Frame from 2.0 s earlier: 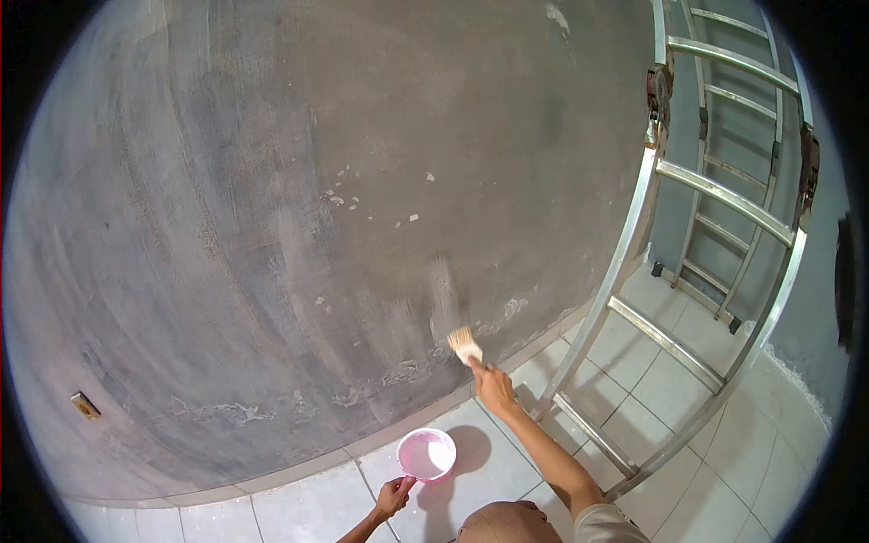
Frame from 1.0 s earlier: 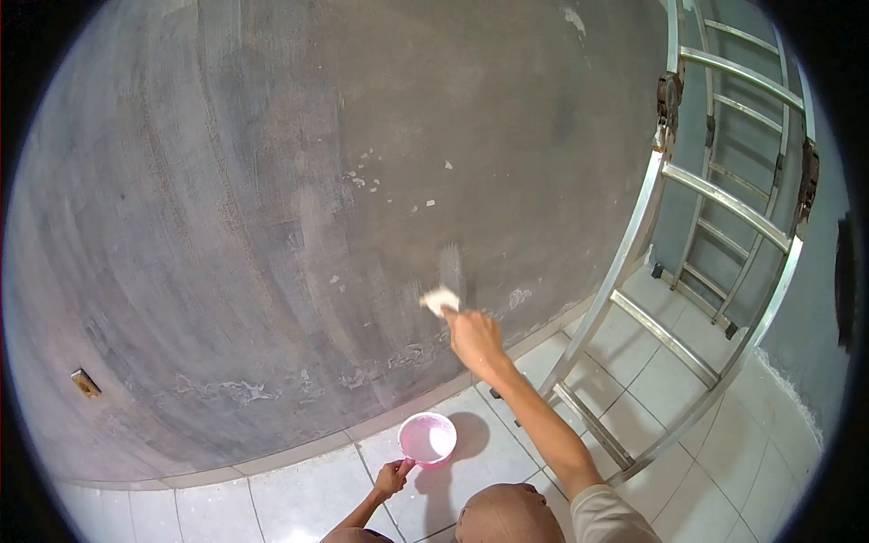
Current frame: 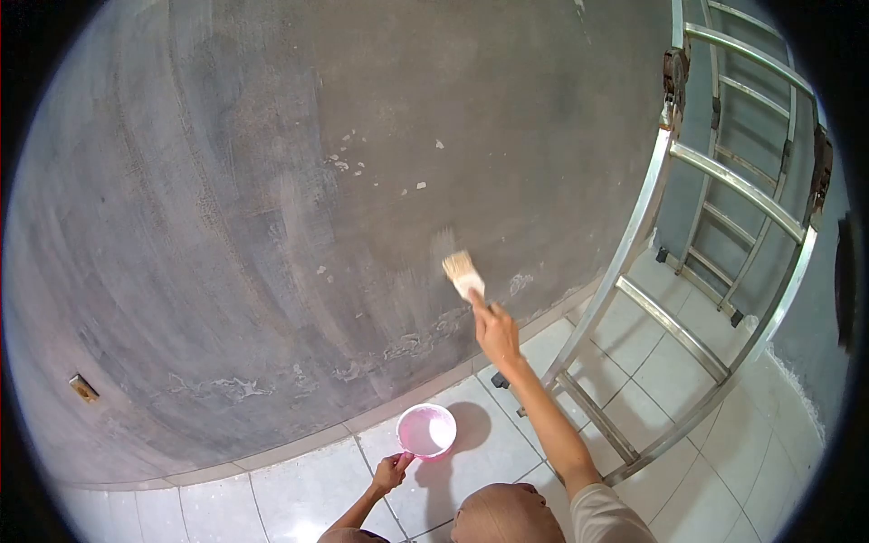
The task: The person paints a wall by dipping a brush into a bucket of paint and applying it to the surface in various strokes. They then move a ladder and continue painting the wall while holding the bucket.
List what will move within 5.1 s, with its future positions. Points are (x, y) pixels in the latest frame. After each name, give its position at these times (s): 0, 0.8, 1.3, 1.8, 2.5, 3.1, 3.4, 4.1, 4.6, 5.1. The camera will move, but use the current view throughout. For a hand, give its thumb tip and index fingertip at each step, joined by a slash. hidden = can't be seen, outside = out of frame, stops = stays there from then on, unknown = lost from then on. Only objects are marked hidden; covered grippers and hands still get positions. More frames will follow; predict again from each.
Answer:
pink plastic paint scoop with handle: (426, 432) (426, 431) (426, 433) (424, 434) (423, 449) stops
paintbrush with orange-tipped handle: (467, 281) (466, 223) (455, 317) (447, 248) (439, 441) (423, 448) (435, 445) (409, 290) (417, 278) (409, 314)
left hand: (410, 454)/(413, 460) (410, 455)/(413, 461) (411, 454)/(412, 460) (410, 455)/(413, 461) (408, 469)/(410, 474) stops
right hand: (479, 314)/(473, 290) (479, 259)/(472, 234) (464, 329)/(459, 325) (460, 279)/(450, 257) (453, 441)/(449, 430) (423, 447)/(417, 436) (453, 450)/(443, 436) (433, 332)/(421, 303) (435, 291)/(432, 290) (429, 345)/(416, 328)

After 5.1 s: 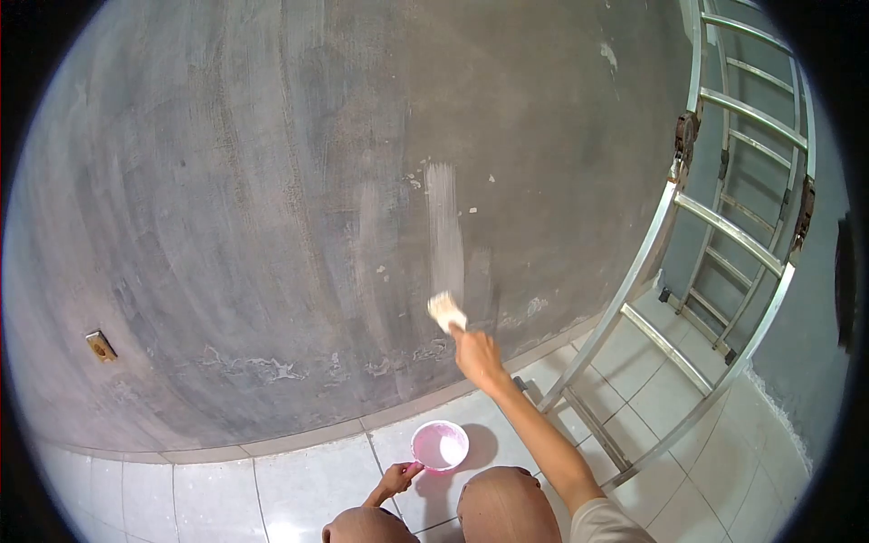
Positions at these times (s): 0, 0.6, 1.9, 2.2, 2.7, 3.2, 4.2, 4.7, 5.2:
paintbrush with orange-tipped handle: (449, 316) (435, 246) (464, 200) (477, 318) (487, 274) (511, 184) (474, 303) (489, 187) (479, 184)
right hand: (465, 344)/(454, 329) (447, 275)/(438, 260) (477, 233)/(467, 212) (486, 331)/(478, 324) (498, 301)/(488, 286) (522, 212)/(512, 202) (484, 331)/(476, 318) (498, 220)/(492, 206) (498, 194)/(497, 188)

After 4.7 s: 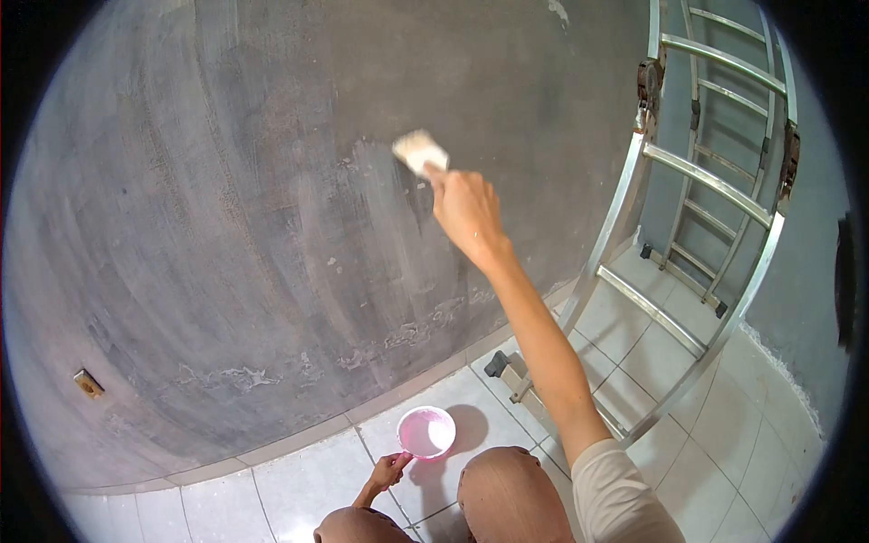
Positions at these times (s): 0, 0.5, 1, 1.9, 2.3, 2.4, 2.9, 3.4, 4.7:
pink plastic paint scoop with handle: (425, 433) (426, 434) (425, 434) (387, 366) (239, 16) outside hidden hidden hidden
paintbrush with orange-tipped handle: (426, 159) (415, 157) (437, 274) (416, 217) outside outside hidden hidden hidden
left hand: (409, 453)/(412, 459) (410, 454)/(413, 460) (410, 455)/(413, 461) (367, 399)/(374, 413) (152, 9)/(134, 34) unknown
right hand: (441, 193)/(433, 178) (436, 165)/(436, 158) (451, 278)/(448, 277) (432, 233)/(433, 218) outside outside unknown

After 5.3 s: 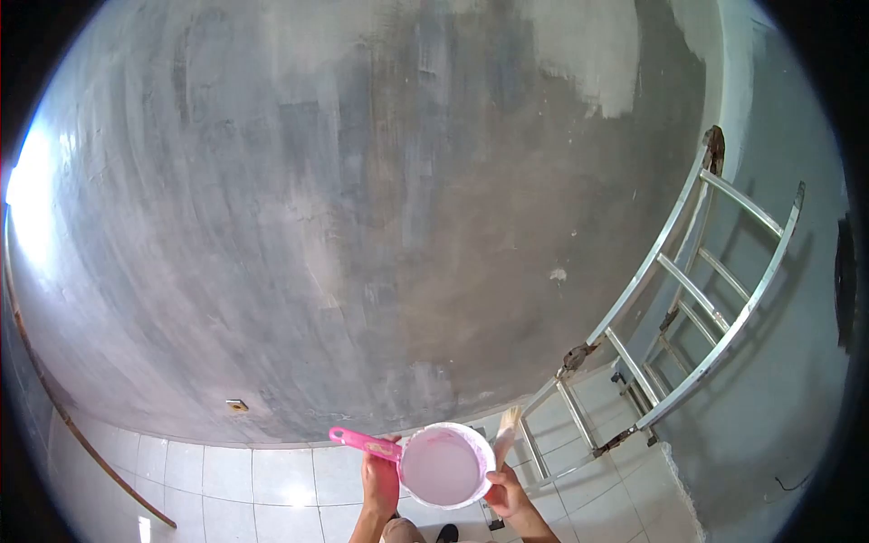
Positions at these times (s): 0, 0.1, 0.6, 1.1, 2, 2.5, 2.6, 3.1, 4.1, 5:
pink plastic paint scoop with handle: (445, 466) (433, 458) (360, 429) (333, 404) (336, 396) (322, 402) (321, 402) (324, 414) (332, 400) (336, 398)
paintbrush with orange-tipped handle: (505, 437) (490, 430) (476, 380) (368, 403) (358, 398) (359, 422) (357, 422) (337, 407) (374, 420) (421, 299)
left hand: (365, 450)/(384, 438) (366, 433)/(372, 425) (277, 391)/(296, 421) (269, 362)/(285, 384) (280, 352)/(298, 363) (263, 364)/(283, 373) (261, 364)/(282, 374) (278, 362)/(297, 374) (274, 365)/(290, 376) (279, 371)/(289, 374)
right hand: (487, 473)/(480, 460) (472, 471)/(466, 457) (460, 424)/(460, 425) (398, 415)/(398, 403) (365, 388)/(371, 368) (366, 417)/(369, 420) (368, 420)/(367, 421) (341, 415)/(338, 403) (387, 433)/(386, 430) (419, 305)/(426, 301)

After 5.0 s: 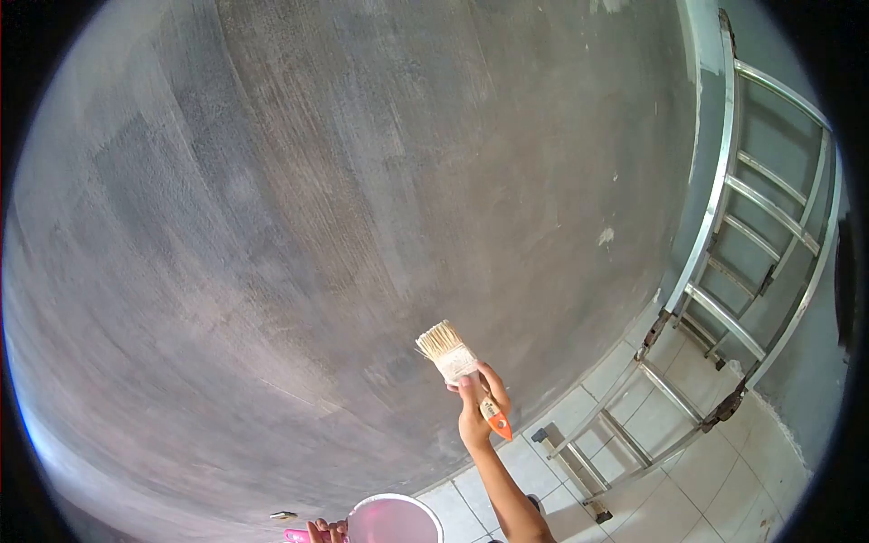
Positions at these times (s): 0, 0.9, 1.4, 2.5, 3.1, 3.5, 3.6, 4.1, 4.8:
pink plastic paint scoop with handle: (394, 525) (404, 533) (413, 535) (422, 535) (421, 537) (416, 536) (416, 536) outside outside
paintbrush with orange-tipped handle: (460, 369) (458, 361) (478, 425) (460, 397) (476, 394) (487, 421) (494, 428) (444, 360) (408, 301)
left hand: (306, 524)/(320, 521) (316, 527)/(332, 531) (325, 532)/outside (335, 533)/(345, 542) (332, 537)/(340, 536) (330, 536)/(335, 527) (328, 536)/(332, 526) outside outside
right hand: (461, 380)/(469, 369) (459, 376)/(458, 372) (476, 427)/(477, 423) (463, 409)/(463, 404) (474, 402)/(473, 399) (486, 426)/(486, 423) (490, 428)/(490, 425) (447, 374)/(447, 371) (407, 323)/(410, 318)

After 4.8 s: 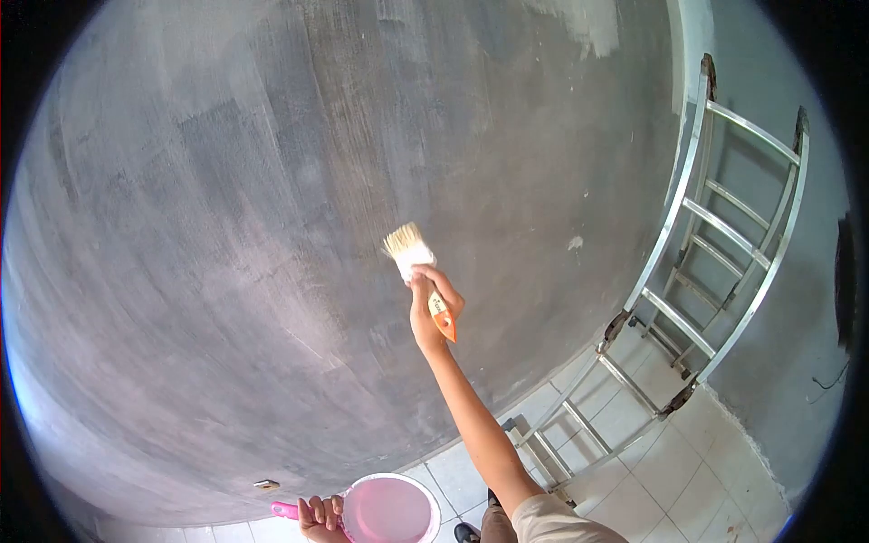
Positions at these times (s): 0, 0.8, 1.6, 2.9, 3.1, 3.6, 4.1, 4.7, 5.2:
pink plastic paint scoop with handle: (390, 513) (386, 521) (391, 516) (378, 517) (380, 516) (381, 527) (382, 536) outside (389, 536)
paintbrush with orange-tipped handle: (418, 267) (416, 251) (442, 295) (449, 360) (433, 309) (452, 407) (406, 527) (408, 529) (412, 519)
left hand: (289, 499)/(314, 521) (285, 509)/(311, 532) (288, 506)/(315, 528) (280, 506)/(302, 530) (273, 510)/(302, 532) (274, 517)/(305, 538) (291, 517)/(323, 540) (292, 520)/outside (297, 511)/(329, 537)
right hand: (416, 284)/(419, 280) (415, 267)/(415, 262) (444, 306)/(443, 304) (449, 360)/(448, 358) (433, 324)/(433, 319) (455, 406)/(452, 399) (396, 531)/(391, 525) (400, 530)/(397, 522) (408, 521)/(400, 513)

